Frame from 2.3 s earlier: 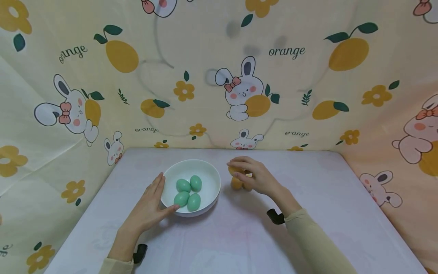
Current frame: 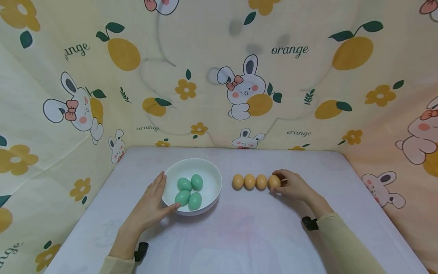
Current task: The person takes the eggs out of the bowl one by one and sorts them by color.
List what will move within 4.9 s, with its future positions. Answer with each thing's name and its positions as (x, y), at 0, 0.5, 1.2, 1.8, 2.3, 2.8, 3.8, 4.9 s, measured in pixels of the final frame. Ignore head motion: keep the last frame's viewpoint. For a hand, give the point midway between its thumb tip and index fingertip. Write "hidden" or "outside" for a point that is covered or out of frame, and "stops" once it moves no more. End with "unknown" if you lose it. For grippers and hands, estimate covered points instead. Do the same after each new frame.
right hand: (276, 182) (275, 182) (275, 182) (265, 171) (235, 166) (208, 173) (200, 181) (200, 183)

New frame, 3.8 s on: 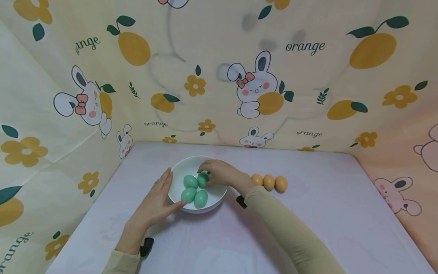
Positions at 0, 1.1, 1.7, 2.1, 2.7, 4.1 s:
green egg: (203, 180) (203, 180) (206, 175) (212, 169) (232, 173) (245, 203)
right hand: (207, 180) (207, 181) (208, 177) (216, 170) (236, 173) (248, 204)

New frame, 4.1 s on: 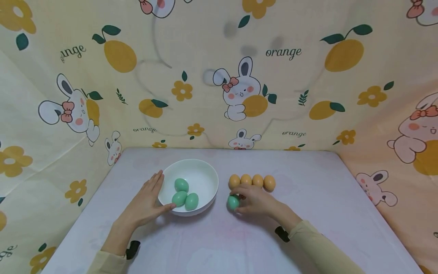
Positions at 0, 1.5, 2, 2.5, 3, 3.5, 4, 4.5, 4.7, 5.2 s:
green egg: (192, 202) (192, 202) (192, 202) (192, 202) (192, 202) (192, 202) (193, 201) (193, 199) (193, 197) (195, 190)
right hand: (237, 203) (235, 199) (221, 187) (201, 188) (194, 196) (194, 202) (195, 202) (195, 200) (195, 198) (198, 191)

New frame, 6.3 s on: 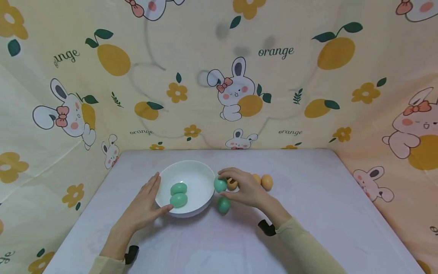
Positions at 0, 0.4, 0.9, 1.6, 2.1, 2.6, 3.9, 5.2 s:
green egg: (220, 184) (230, 191) (236, 201) (236, 204) stops
right hand: (224, 186) (234, 193) (239, 201) (240, 205) (239, 206) (239, 203) (202, 189) (184, 199)

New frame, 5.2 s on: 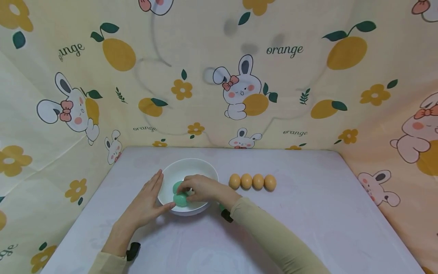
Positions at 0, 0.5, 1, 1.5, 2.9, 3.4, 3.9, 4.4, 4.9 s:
green egg: (181, 199) (182, 200) (183, 200) (184, 200) (201, 184) (219, 181) (241, 183) (253, 192) (255, 200)
right hand: (187, 197) (187, 200) (187, 202) (187, 201) (203, 186) (222, 182) (243, 184) (255, 192) (258, 201)

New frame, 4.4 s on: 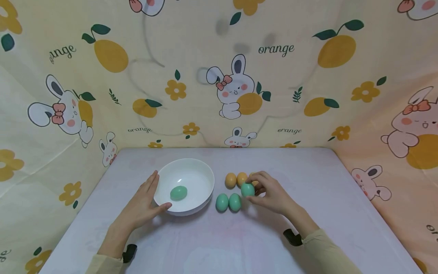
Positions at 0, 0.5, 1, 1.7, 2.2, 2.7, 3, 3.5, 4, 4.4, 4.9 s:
green egg: (248, 190) (250, 198) (250, 202) (248, 202) (248, 202) (248, 202) (247, 202) (246, 203) (246, 203) (246, 203) hidden
right hand: (250, 191) (253, 199) (251, 202) (249, 202) (249, 202) (249, 201) (249, 198) (239, 187) (221, 180) (205, 180) (187, 182)

